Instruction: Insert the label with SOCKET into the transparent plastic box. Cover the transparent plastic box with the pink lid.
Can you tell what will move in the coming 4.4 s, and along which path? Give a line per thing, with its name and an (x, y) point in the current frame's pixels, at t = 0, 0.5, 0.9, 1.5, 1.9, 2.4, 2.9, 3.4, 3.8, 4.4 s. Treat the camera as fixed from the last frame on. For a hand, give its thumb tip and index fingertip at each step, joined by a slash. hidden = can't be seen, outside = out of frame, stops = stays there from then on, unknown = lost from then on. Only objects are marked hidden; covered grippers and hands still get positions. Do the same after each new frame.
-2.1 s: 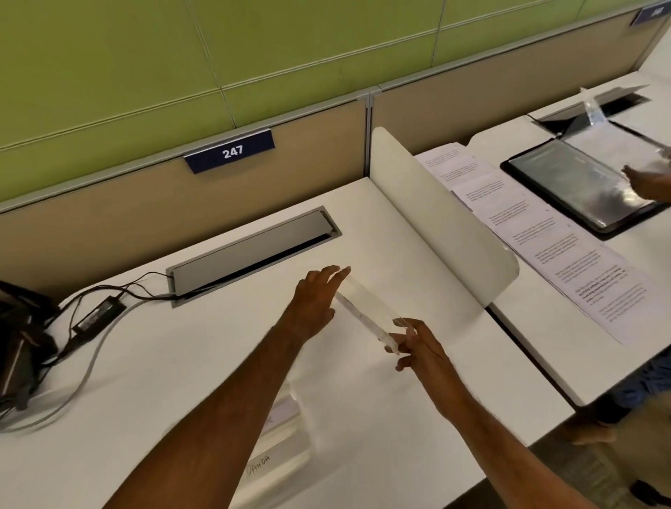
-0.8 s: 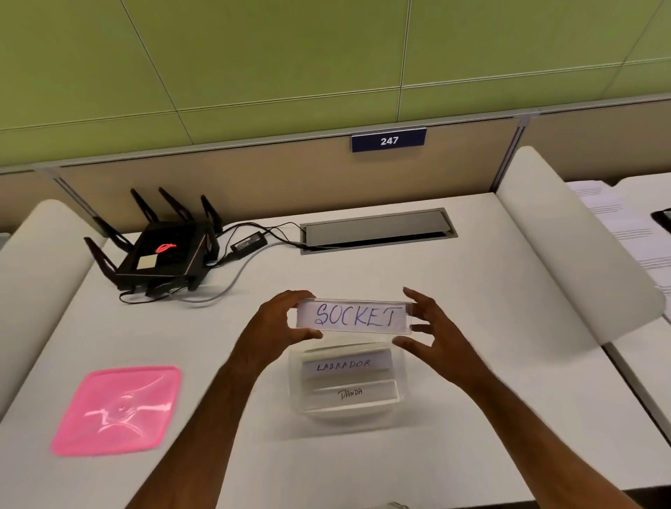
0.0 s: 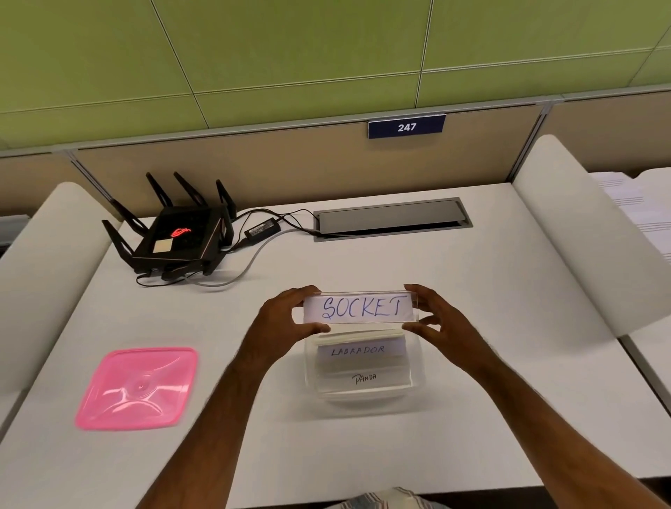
SOCKET label in clear holder: (360, 307) (362, 316) (366, 345) (366, 369) (364, 377) (364, 378) (357, 377) stops
left hand: (329, 330)/(316, 290) (335, 339)/(319, 306) (340, 367)/(323, 338) (337, 384)/(328, 361) (330, 376)/(327, 364) (331, 376)/(327, 360) (317, 346)/(310, 322) (309, 347)/(305, 321) (271, 349)/(258, 325) (179, 367)/(160, 352)
right hand: (405, 324)/(407, 285) (408, 331)/(411, 297) (410, 362)/(404, 327) (416, 374)/(407, 351) (411, 371)/(407, 365) (403, 365)/(397, 353) (405, 348)/(415, 316) (401, 354)/(416, 319) (350, 340)/(363, 304) (245, 351)/(259, 317)

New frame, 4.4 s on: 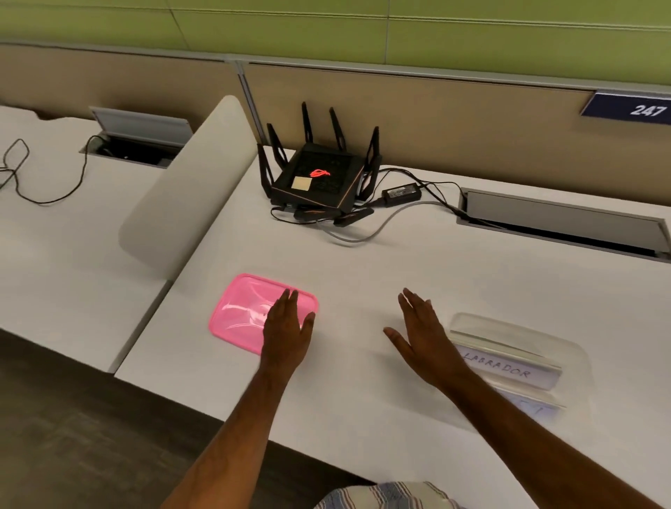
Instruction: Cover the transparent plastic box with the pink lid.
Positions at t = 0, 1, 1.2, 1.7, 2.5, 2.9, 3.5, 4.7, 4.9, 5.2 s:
pink plastic lid: (258, 314) (269, 317) (269, 316) (280, 290) (357, 269) (400, 287) (468, 328) (504, 369) stops
left hand: (310, 315)/(293, 293) (238, 306)/(217, 296) (237, 302)/(214, 294) (241, 270)/(220, 265) (305, 270)/(299, 262) (350, 285)/(337, 275) (409, 312)/(400, 301) (451, 343)/(448, 324) (450, 343)/(452, 323) (444, 341)/(453, 319)
right hand: (388, 327)/(402, 294) (292, 335)/(309, 313) (292, 328)/(309, 309) (320, 298)/(339, 282) (423, 284)/(430, 271) (471, 311)/(483, 284) (551, 352)/(560, 330) (592, 391)/(594, 373) (590, 393)/(593, 375) (609, 377)/(603, 367)

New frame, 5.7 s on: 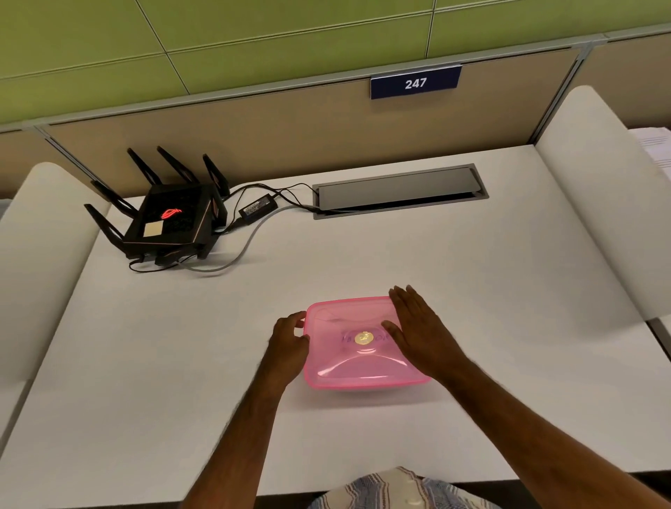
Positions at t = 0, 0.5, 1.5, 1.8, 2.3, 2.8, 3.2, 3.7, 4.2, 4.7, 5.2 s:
left hand: (302, 337)/(307, 313) (309, 341)/(304, 338) (319, 368)/(310, 385) (317, 368)/(312, 382) (317, 371)/(309, 388) (302, 328)/(300, 347) (318, 309)/(317, 306) (318, 308)/(319, 305) (320, 355)/(301, 359) (325, 382)/(307, 379) (309, 313)/(310, 312)
right hand: (387, 321)/(396, 290) (389, 322)/(396, 292) (389, 321)/(396, 293) (389, 322)/(396, 292) (389, 321)/(396, 292) (388, 322)/(395, 292) (388, 321)/(395, 292) (389, 322)/(395, 292) (420, 342)/(434, 328) (420, 372)/(429, 360) (416, 297)/(417, 306)

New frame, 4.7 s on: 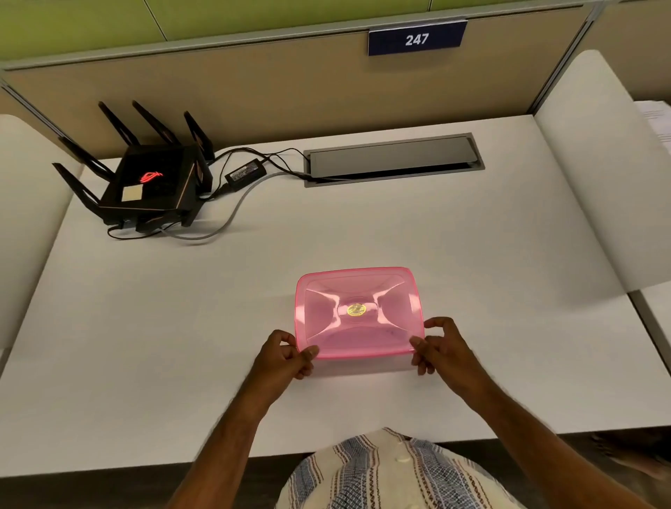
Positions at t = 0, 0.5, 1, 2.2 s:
pink plastic lid: (358, 312) (357, 312) (358, 311) (365, 260)
transparent plastic box: (359, 324) (359, 324) (359, 324) (366, 274)
left hand: (317, 350)/(298, 347) (300, 282)/(302, 282) (302, 285)/(303, 280) (315, 259)/(319, 258)
right hand: (412, 340)/(421, 329) (410, 267)/(411, 276) (405, 268)/(408, 278) (409, 256)/(410, 245)

